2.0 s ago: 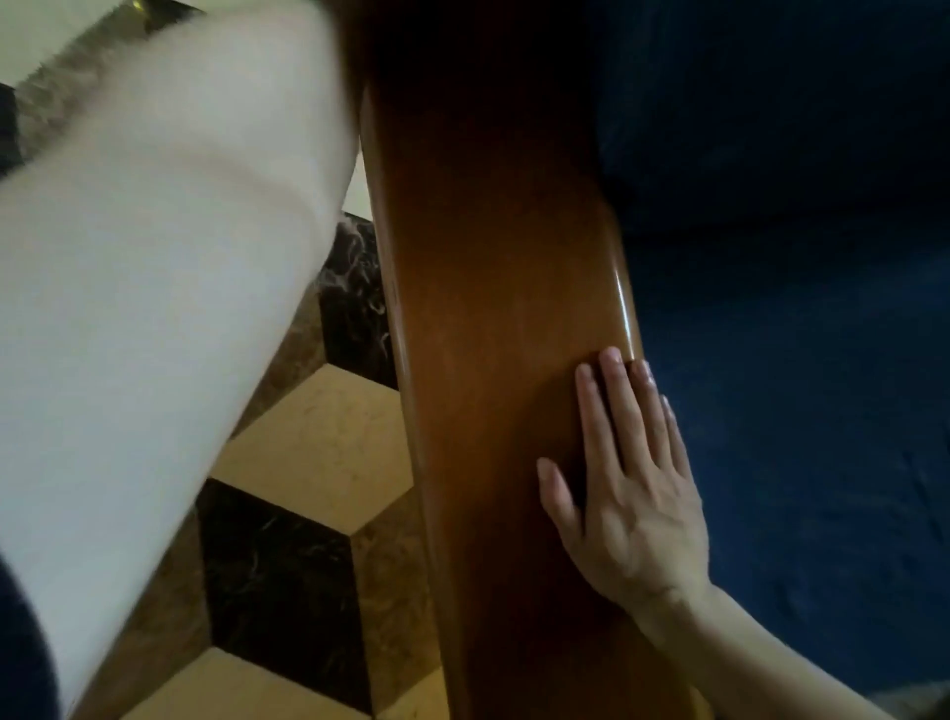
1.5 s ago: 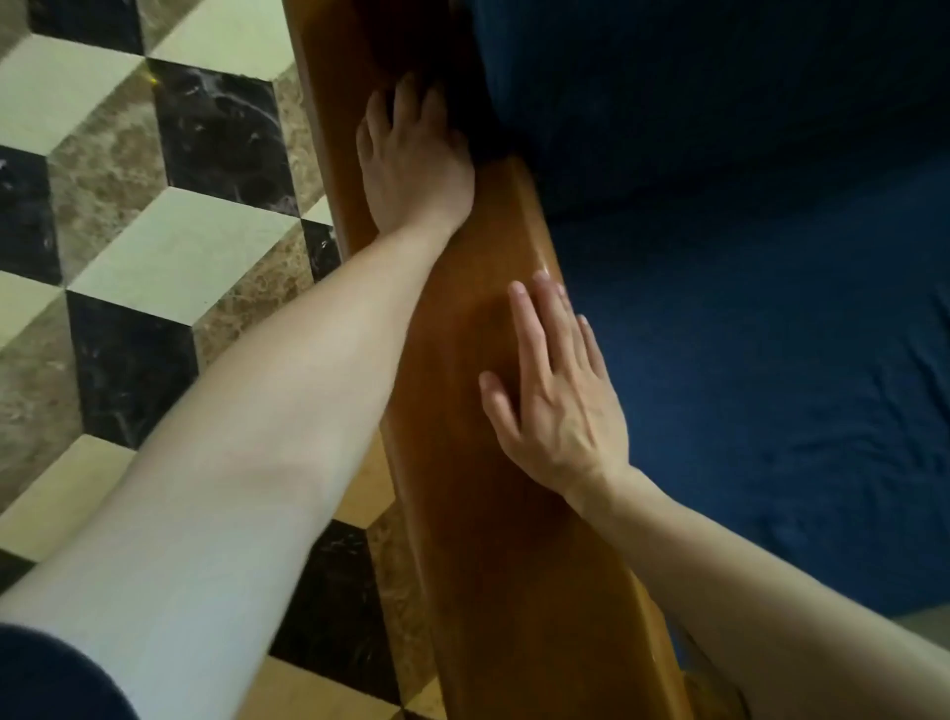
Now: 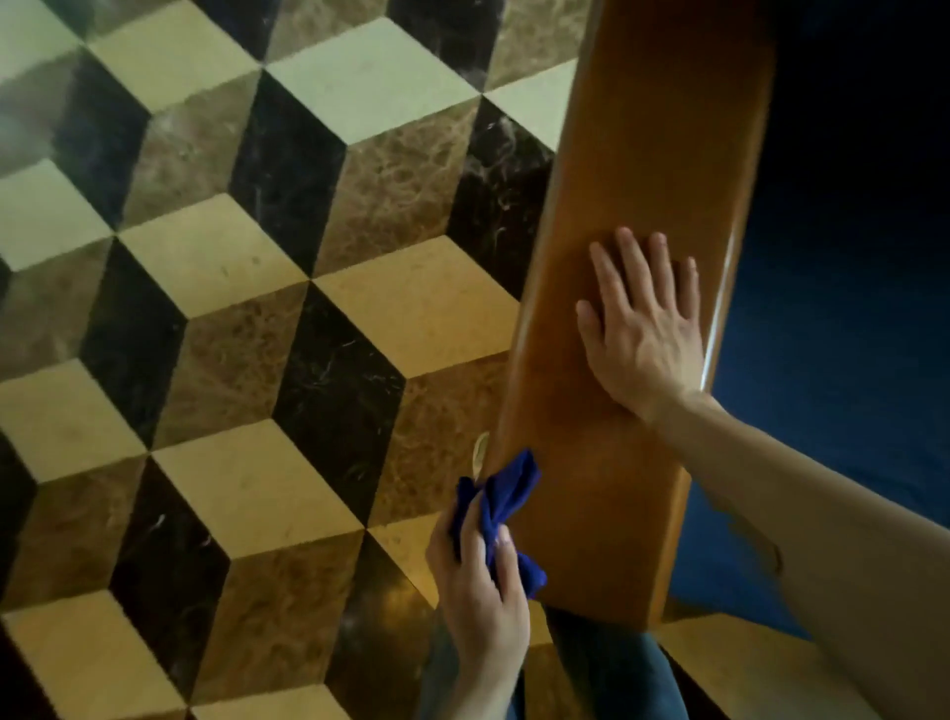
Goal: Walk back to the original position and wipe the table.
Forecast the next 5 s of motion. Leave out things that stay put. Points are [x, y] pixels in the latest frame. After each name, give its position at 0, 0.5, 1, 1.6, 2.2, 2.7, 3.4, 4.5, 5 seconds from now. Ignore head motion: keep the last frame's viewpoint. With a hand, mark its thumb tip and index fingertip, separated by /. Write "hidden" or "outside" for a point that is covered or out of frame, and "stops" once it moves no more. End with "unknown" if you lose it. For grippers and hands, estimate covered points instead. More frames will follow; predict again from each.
blue cleaning cloth: [499, 512] [574, 75] [646, 77] [595, 517] [585, 549] hidden hidden hidden hidden
left hand: [502, 529]/[491, 496] [567, 45]/[563, 59] [650, 95]/[657, 62] [578, 568]/[599, 483] [551, 557]/[555, 532] outside unknown
right hand: [586, 302]/[604, 245] [579, 312]/[599, 257] [585, 294]/[603, 260] [636, 521]/[642, 464] [635, 559]/[611, 523] unknown

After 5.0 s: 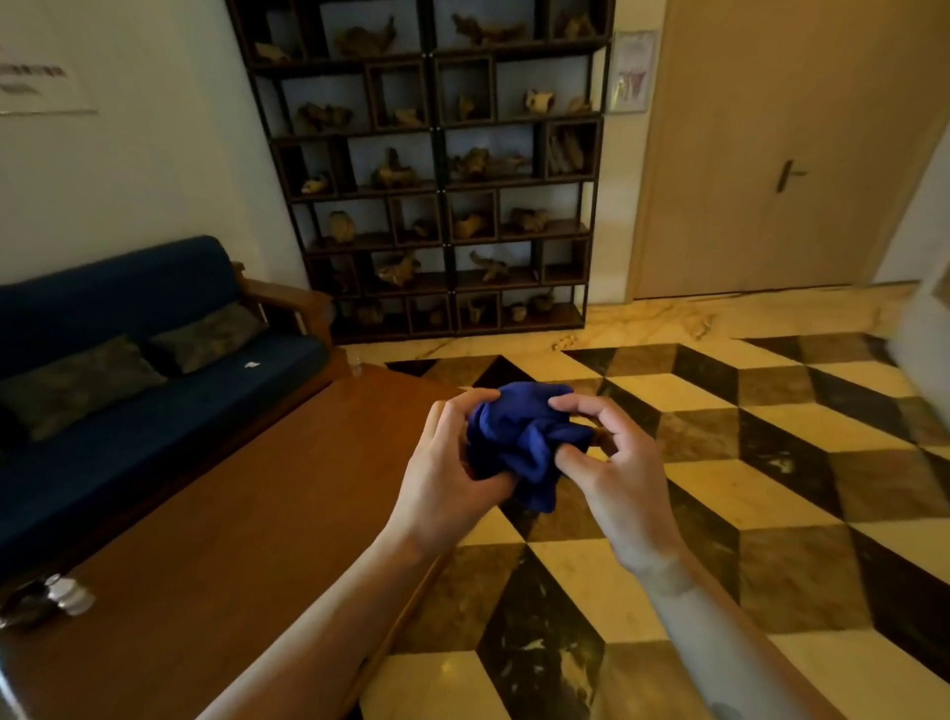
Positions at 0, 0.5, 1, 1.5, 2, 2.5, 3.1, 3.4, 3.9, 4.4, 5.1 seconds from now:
blue cleaning cloth: [524, 438] [538, 335] [574, 286] [596, 251] [547, 225] [512, 211] [470, 206] [439, 219] [404, 230] [402, 238] [435, 345]
left hand: [519, 473]/[495, 395] [533, 358]/[525, 303] [568, 303]/[564, 261] [591, 261]/[585, 227] [545, 232]/[537, 211] [508, 219]/[500, 198] [466, 217]/[456, 197] [438, 229]/[426, 210] [401, 241]/[389, 222] [401, 248]/[386, 233] [436, 351]/[420, 346]
right hand: [553, 452]/[549, 408] [559, 339]/[558, 311] [593, 286]/[591, 268] [608, 246]/[607, 232] [555, 226]/[555, 213] [520, 211]/[519, 201] [474, 203]/[475, 196] [444, 216]/[444, 207] [409, 227]/[408, 217] [407, 234]/[405, 226] [438, 341]/[433, 336]

